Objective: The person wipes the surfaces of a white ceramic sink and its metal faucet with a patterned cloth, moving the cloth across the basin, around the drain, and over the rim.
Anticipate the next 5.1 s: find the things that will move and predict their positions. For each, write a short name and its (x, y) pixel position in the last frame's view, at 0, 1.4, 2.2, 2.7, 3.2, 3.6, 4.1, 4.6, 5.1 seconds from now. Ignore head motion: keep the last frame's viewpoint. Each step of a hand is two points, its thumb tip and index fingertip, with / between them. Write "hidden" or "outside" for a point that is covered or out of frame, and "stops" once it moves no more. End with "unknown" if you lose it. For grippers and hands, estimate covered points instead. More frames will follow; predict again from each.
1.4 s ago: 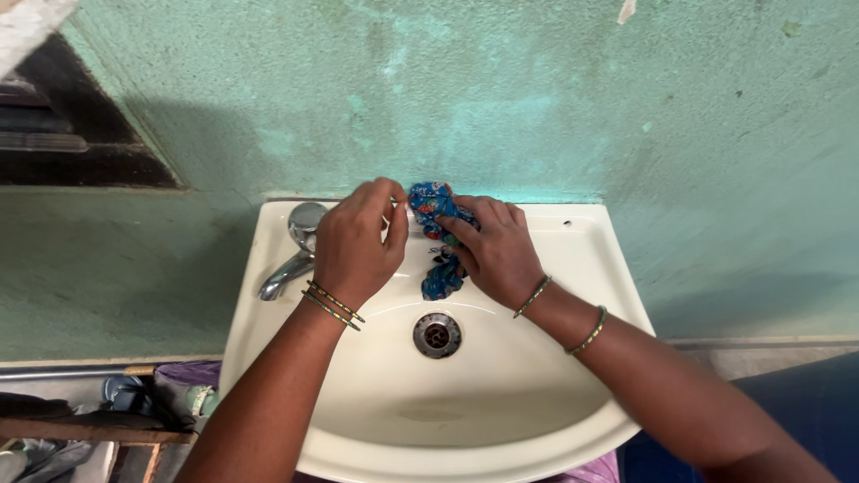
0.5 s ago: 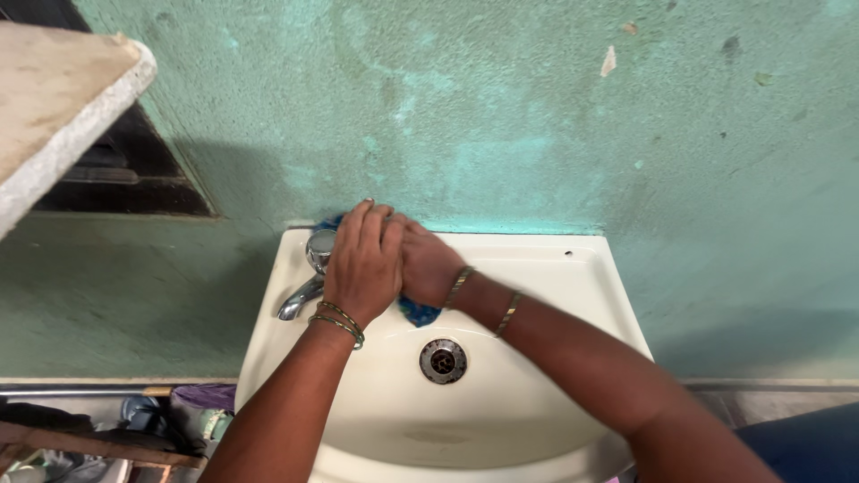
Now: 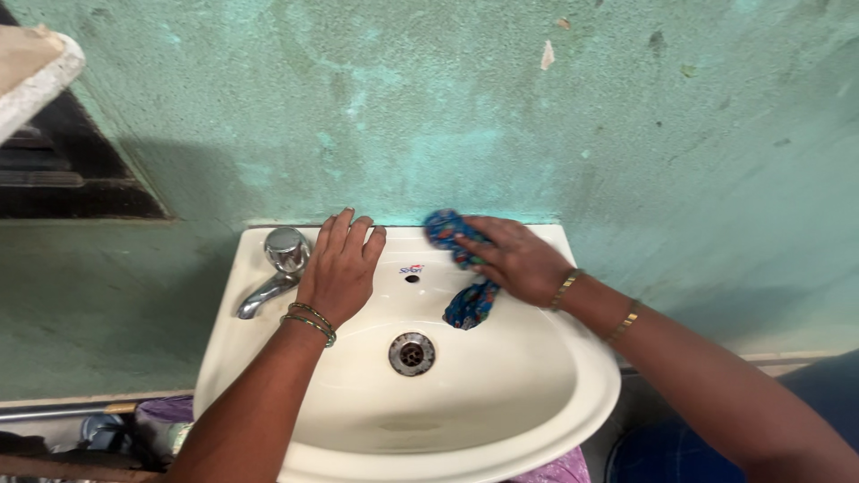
blue patterned cloth: (462, 262) (487, 288) (373, 331) (366, 334) (416, 309) (497, 368) (419, 372) (393, 361) (393, 309)
left hand: (364, 251)/(378, 229) (365, 231)/(379, 226) (357, 231)/(373, 226) (371, 245)/(382, 234) (371, 252)/(381, 238) (391, 266)/(392, 258) (377, 272)/(390, 262) (374, 272)/(391, 264) (380, 280)/(394, 263)
right hand: (479, 274)/(461, 238) (488, 281)/(489, 263) (370, 310)/(352, 294) (378, 324)/(347, 315) (427, 309)/(415, 301) (503, 384)/(530, 365) (425, 328)/(439, 339) (428, 390)/(399, 369) (416, 330)/(386, 313)

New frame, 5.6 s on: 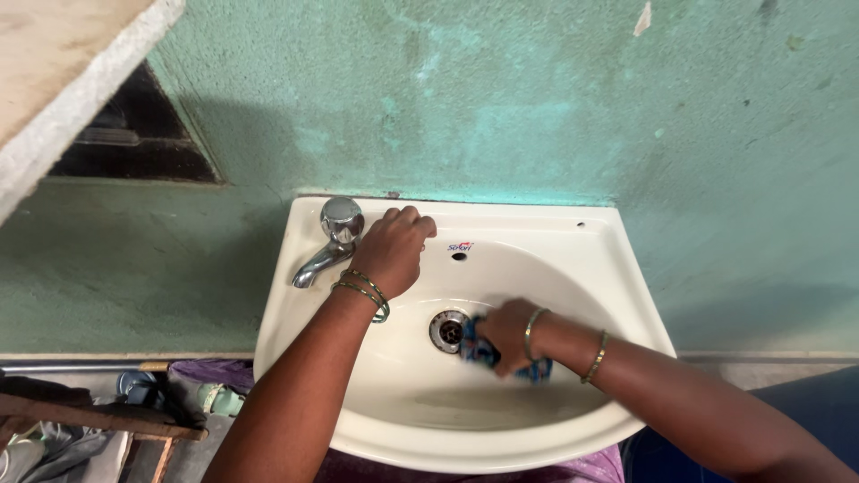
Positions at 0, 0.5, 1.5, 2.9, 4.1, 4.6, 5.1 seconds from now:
blue patterned cloth: (483, 346) (450, 307) (512, 395) (438, 305) (508, 279) (496, 362) (469, 280)
left hand: (409, 244)/(429, 236) (414, 248)/(430, 238) (412, 245)/(429, 236) (418, 248)/(430, 236) (414, 252)/(423, 238) (428, 260)/(433, 240) (467, 293)/(447, 258)
right hand: (500, 376)/(494, 341) (466, 336)/(455, 296) (538, 398)/(498, 401) (463, 345)/(439, 318) (494, 316)/(480, 308) (499, 350)/(474, 344) (494, 260)/(486, 237)

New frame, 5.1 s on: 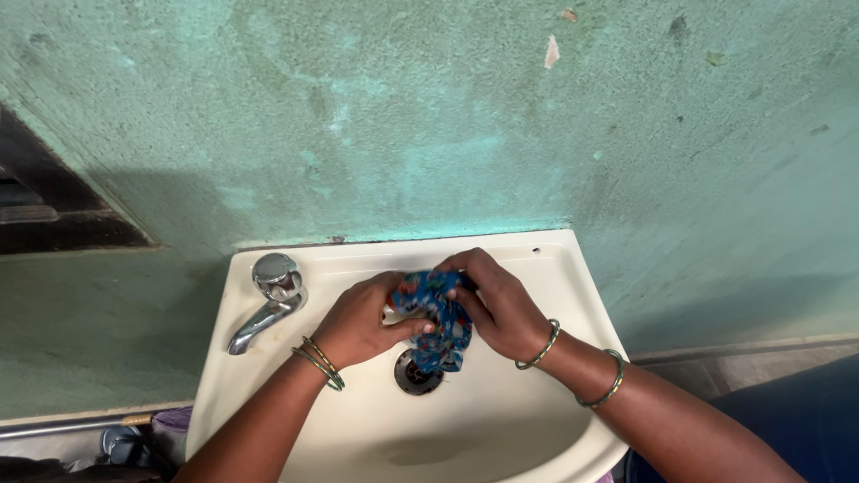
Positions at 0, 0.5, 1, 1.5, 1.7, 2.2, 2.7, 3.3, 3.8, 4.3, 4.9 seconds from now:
blue patterned cloth: (435, 314) (441, 288) (416, 291) (401, 325) (427, 301) (391, 285) (463, 244) (533, 231) (410, 237) (378, 245) (488, 246)
left hand: (434, 328)/(413, 289) (419, 321)/(412, 289) (382, 278)/(379, 281) (399, 281)/(394, 280) (388, 261)/(371, 257) (389, 268)/(375, 266) (452, 301)/(458, 263) (524, 276)/(533, 246) (406, 273)/(402, 237) (392, 288)/(373, 249) (532, 285)/(540, 268)
right hand: (458, 291)/(446, 269) (479, 287)/(474, 249) (506, 245)/(489, 239) (428, 320)/(433, 299) (456, 285)/(464, 268) (471, 248)/(478, 228) (423, 381)/(421, 380) (437, 315)/(435, 310) (444, 320)/(445, 316) (489, 255)/(491, 251) (530, 226)/(537, 215)

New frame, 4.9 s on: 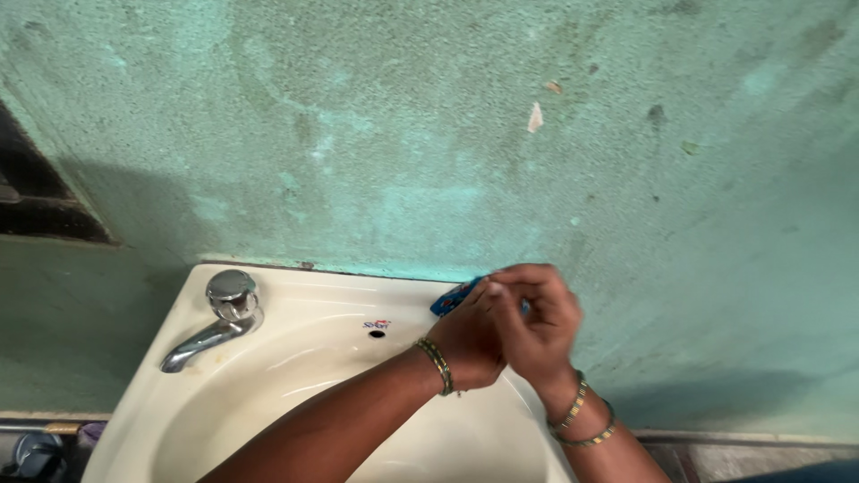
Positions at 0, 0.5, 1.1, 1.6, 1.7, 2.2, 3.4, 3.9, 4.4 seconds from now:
blue patterned cloth: (460, 297) (487, 335) (494, 320) (339, 297) (308, 298) (235, 354) (194, 346) (216, 470) (474, 441)
left hand: (498, 344)/(510, 327) (512, 389)/(525, 377) (505, 358)/(496, 324) (337, 333)/(331, 296) (317, 350)/(301, 302) (192, 359)/(196, 351) (161, 415)/(186, 390) outside outside
right hand: (499, 285)/(507, 276) (526, 264)/(536, 258) (521, 260)/(525, 256) (506, 266)/(509, 262) (505, 267)/(508, 261) (498, 273)/(502, 268) (481, 284)/(485, 282) (470, 291)/(475, 288) (440, 319)/(442, 312)

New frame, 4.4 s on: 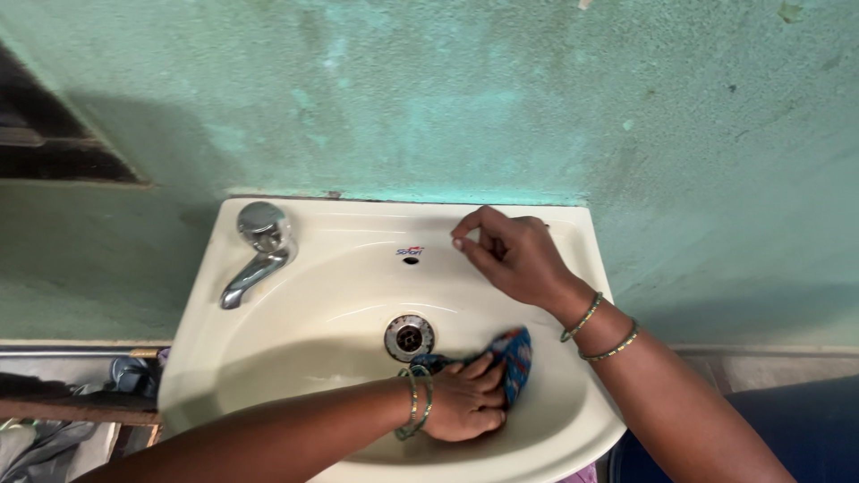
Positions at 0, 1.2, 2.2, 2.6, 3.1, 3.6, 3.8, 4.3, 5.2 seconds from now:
blue patterned cloth: (502, 362) (429, 388) (335, 399) (417, 287) (490, 249) (454, 240) (517, 281) (400, 230) (385, 224)
left hand: (492, 428)/(499, 410) (411, 379)/(441, 361) (379, 248)/(388, 238) (373, 243)/(393, 230) (362, 245)/(388, 236) (366, 251)/(382, 239) (370, 256)/(381, 240) (361, 241)/(361, 237) (356, 235)/(355, 210)
right hand: (462, 244)/(464, 237) (452, 266)/(455, 258) (370, 418)/(348, 421) (431, 323)/(412, 312) (495, 298)/(474, 278) (461, 281)/(443, 268) (525, 299)/(510, 287) (395, 276)/(382, 270) (379, 287)/(353, 284)

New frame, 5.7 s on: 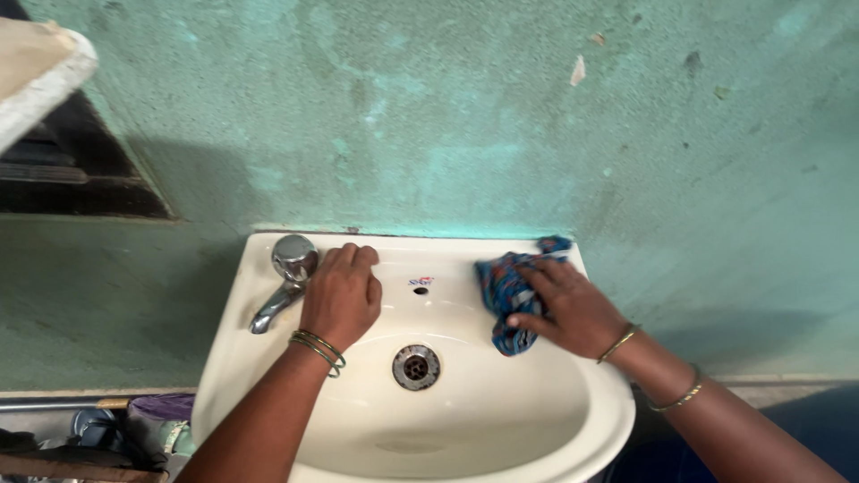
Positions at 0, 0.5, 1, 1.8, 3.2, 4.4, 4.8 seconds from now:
blue patterned cloth: (513, 293) (554, 351) (484, 355) (374, 368) (519, 322) (724, 267) (547, 228)
left hand: (370, 276)/(372, 263) (383, 280)/(375, 273) (396, 281)/(386, 268) (394, 282)/(384, 272) (391, 285)/(381, 274) (393, 288)/(384, 273) (382, 274)/(386, 253)
right hand: (509, 322)/(522, 263) (531, 388)/(584, 363) (515, 320)/(513, 309) (398, 403)/(370, 406) (596, 311)/(555, 294) (789, 229)/(790, 220) (579, 234)/(597, 193)

